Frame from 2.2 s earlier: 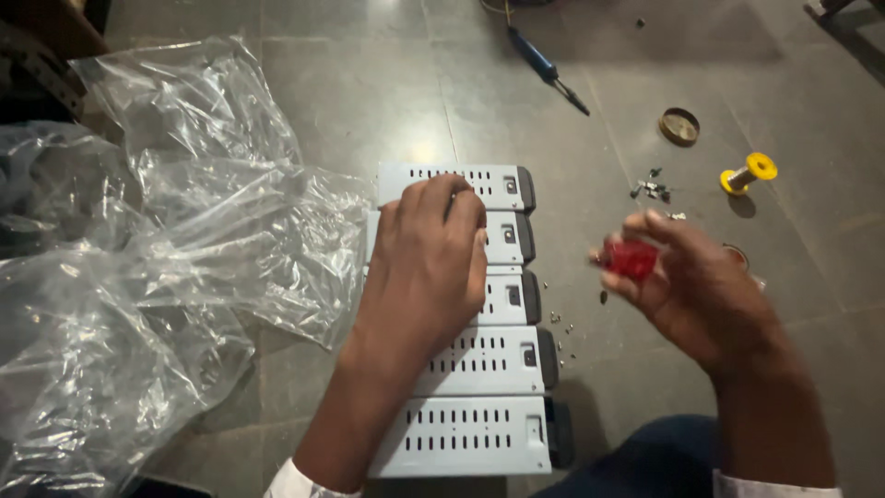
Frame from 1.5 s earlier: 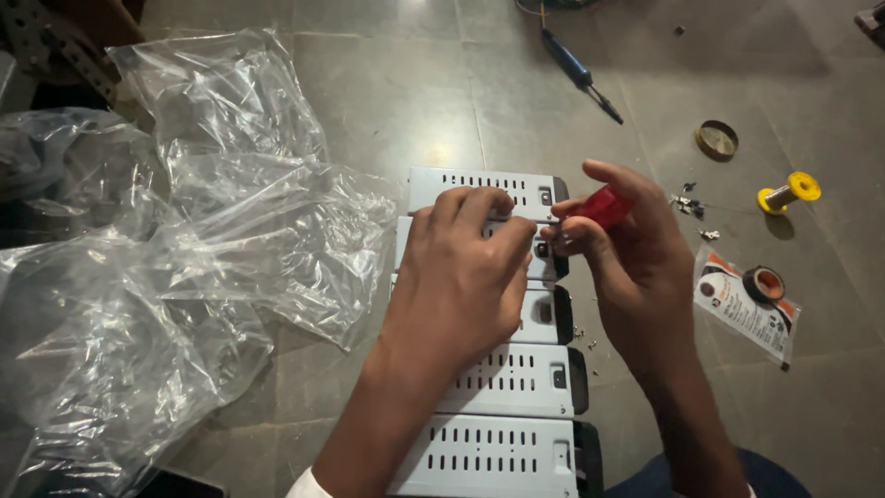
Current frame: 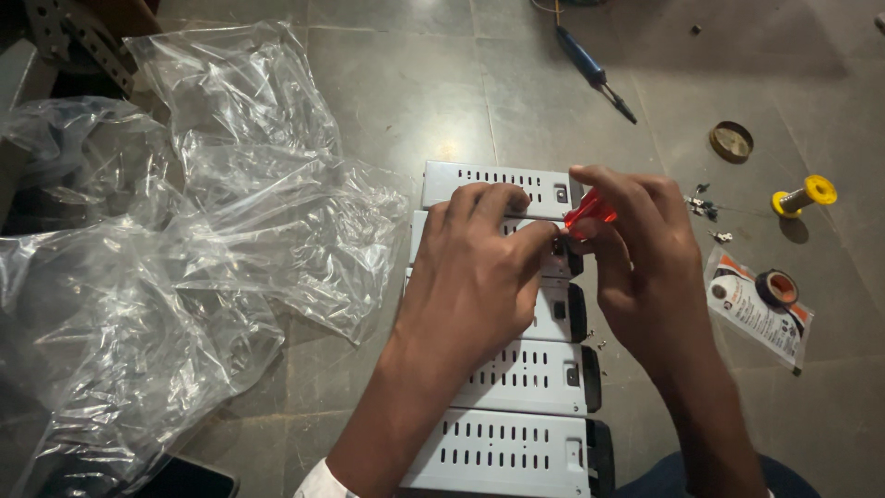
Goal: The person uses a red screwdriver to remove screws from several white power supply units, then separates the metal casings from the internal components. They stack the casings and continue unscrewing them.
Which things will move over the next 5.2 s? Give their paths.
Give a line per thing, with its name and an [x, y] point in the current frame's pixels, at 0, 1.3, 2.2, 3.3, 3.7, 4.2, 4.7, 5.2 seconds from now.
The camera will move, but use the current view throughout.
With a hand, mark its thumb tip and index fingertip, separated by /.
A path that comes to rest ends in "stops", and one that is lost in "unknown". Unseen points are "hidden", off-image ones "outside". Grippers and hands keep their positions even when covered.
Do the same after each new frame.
red screwdriver: [588, 212] [567, 221] [578, 211] [584, 217] [585, 217] [588, 218] [581, 219] [614, 202]
left hand: [533, 256]/[548, 232] [524, 261]/[529, 238] [529, 256]/[533, 233] [531, 254]/[534, 236] [533, 256]/[538, 237] [541, 256]/[553, 223] [522, 251]/[544, 237] [550, 239]/[551, 225]
right hand: [589, 228]/[582, 173] [566, 250]/[550, 186] [558, 235]/[563, 177] [558, 236]/[563, 197] [573, 240]/[572, 192] [575, 243]/[573, 187] [566, 245]/[567, 181] [594, 222]/[615, 160]

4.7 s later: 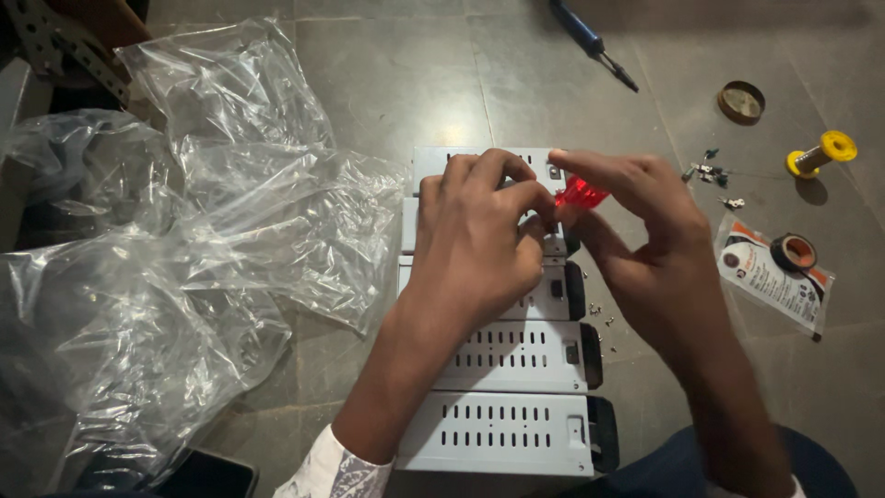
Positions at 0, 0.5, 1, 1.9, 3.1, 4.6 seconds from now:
red screwdriver: [579, 194] [612, 174] [713, 145] [851, 136] [607, 151] [587, 159]
left hand: [523, 231]/[545, 215] [550, 217]/[551, 202] [550, 220]/[538, 193] [577, 355]/[573, 312] [566, 265]/[541, 188] [567, 267]/[540, 188]
right hand: [565, 222]/[562, 155] [593, 196]/[610, 129] [694, 152]/[742, 91] [841, 157]/outside [591, 164]/[618, 113] [582, 160]/[579, 120]

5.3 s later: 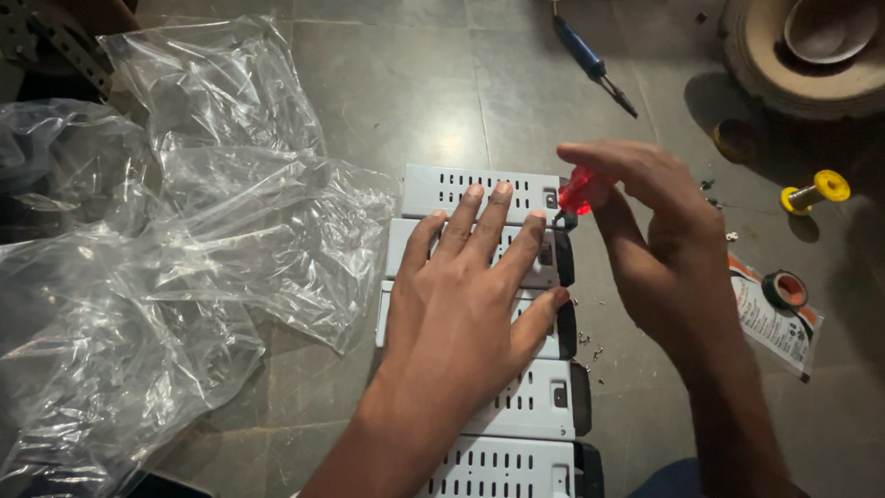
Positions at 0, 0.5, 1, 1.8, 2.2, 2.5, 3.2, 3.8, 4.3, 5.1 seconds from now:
red screwdriver: [582, 191] [588, 189] [583, 185] [583, 178] [576, 189] [620, 180] [667, 173] [660, 174] [663, 175] [680, 172]
left hand: [559, 297]/[534, 213] [557, 294]/[535, 214] [556, 295]/[533, 213] [541, 274]/[528, 213] [538, 224]/[541, 194] [540, 219]/[546, 201] [528, 241]/[516, 190] [537, 233]/[542, 216] [524, 218]/[523, 213] [527, 225]/[534, 216]
right hand: [585, 200]/[565, 153] [573, 194]/[579, 162] [586, 208]/[572, 165] [558, 195]/[568, 143] [588, 200]/[567, 154] [631, 170]/[625, 132] [688, 151]/[698, 117] [682, 152]/[688, 120] [691, 151]/[698, 119] [708, 146]/[720, 113]

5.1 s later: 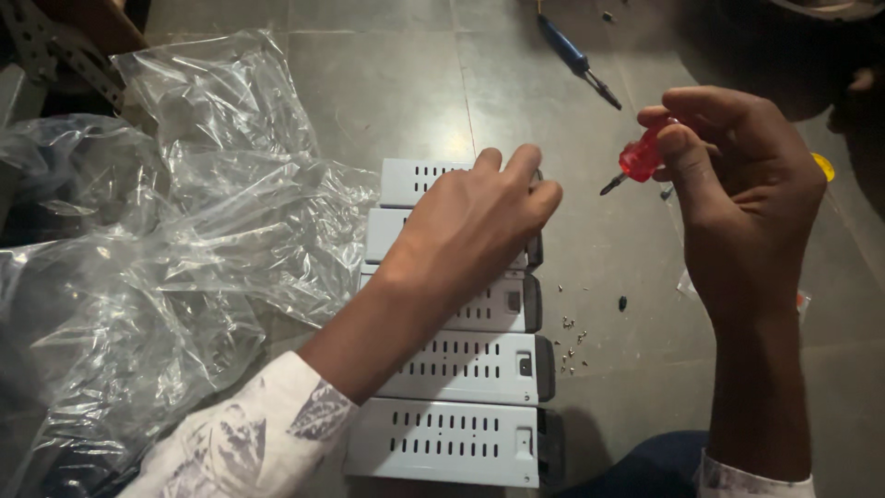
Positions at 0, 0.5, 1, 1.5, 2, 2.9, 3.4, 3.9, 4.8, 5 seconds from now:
red screwdriver: [643, 156] [642, 156] [727, 142] [734, 148] [615, 159] [565, 155] [553, 164] [566, 148] [556, 149] [553, 152]
left hand: [511, 215]/[517, 206] [531, 209]/[518, 201] [729, 473]/[710, 473] [569, 364]/[568, 354] [563, 299]/[529, 299] [540, 271]/[514, 200] stops
right hand: [666, 130]/[678, 99] [665, 130]/[675, 101] [767, 113]/[776, 85] [782, 112]/[788, 86] [621, 144]/[619, 104] [566, 176]/[551, 121] [542, 185]/[524, 144] [540, 165]/[547, 102] [545, 156]/[543, 119] [551, 163]/[541, 119]

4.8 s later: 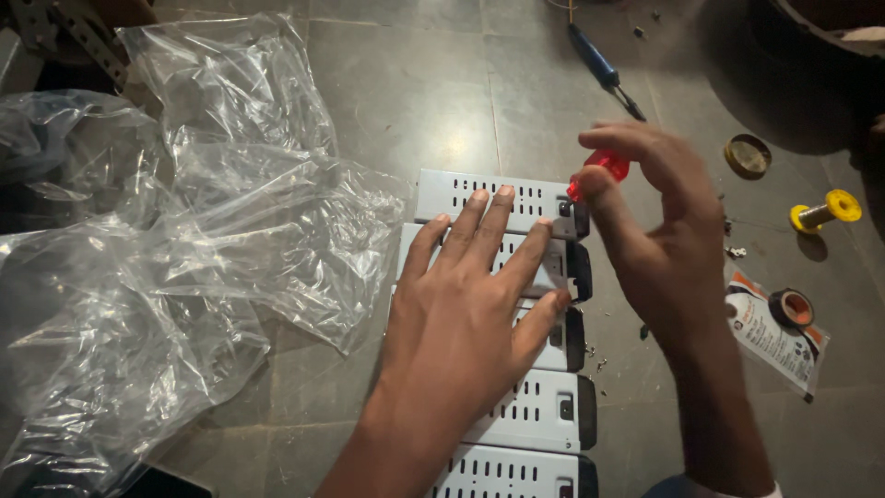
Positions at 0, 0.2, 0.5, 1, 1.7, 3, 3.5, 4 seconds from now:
red screwdriver: [599, 172] [597, 174] [595, 174] [613, 175] [598, 175] [753, 150] [860, 151] [814, 216]
left hand: [559, 297]/[543, 220] [561, 298]/[542, 219] [559, 297]/[538, 221] [559, 297]/[540, 221] [541, 207]/[536, 180] [536, 199]/[533, 196] [611, 440]/[598, 408] [595, 374]/[574, 367]
right hand: [585, 178]/[588, 140] [594, 187]/[587, 139] [596, 189]/[584, 145] [581, 172]/[592, 140] [589, 179]/[592, 130] [729, 135]/[756, 113] [858, 139]/[880, 110] [799, 181]/[817, 158]

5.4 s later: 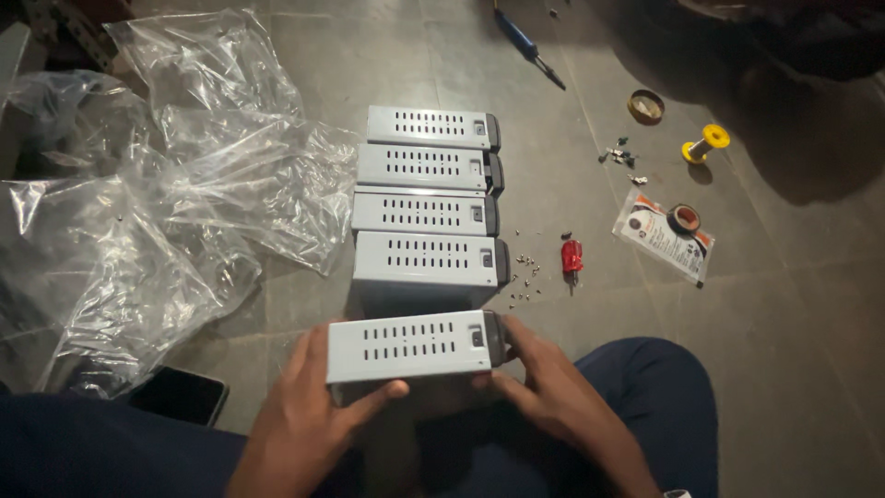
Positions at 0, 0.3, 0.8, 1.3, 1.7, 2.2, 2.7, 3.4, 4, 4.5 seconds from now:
white vented metal casing: [409, 349] [363, 355] [349, 363] [352, 364] [363, 357] [359, 362] [383, 379] [377, 390] [303, 370] [291, 350]
black plastic front panel: [496, 340] [477, 335] [476, 337] [457, 331] [459, 324] [646, 245] [629, 273] stops
small clear plastic packet: hidden hidden hidden hidden hidden hidden hidden hidden [515, 393] [689, 292]
left hand: [403, 386]/[354, 321] [352, 352]/[334, 314] [314, 315]/[320, 316] [293, 310]/[310, 316] [294, 308]/[315, 318] [257, 309]/[306, 317] [332, 306]/[324, 316] [332, 358]/[285, 288] [192, 318]/[210, 292] [198, 311]/[207, 287]
right hand: [486, 379]/[484, 328] [471, 393]/[471, 319] [481, 367]/[478, 324] [474, 387]/[470, 316] [480, 368]/[485, 314] [644, 263]/[669, 267] [509, 356]/[461, 356] [483, 377]/[441, 367] [534, 346]/[507, 339] [705, 269]/[731, 261]

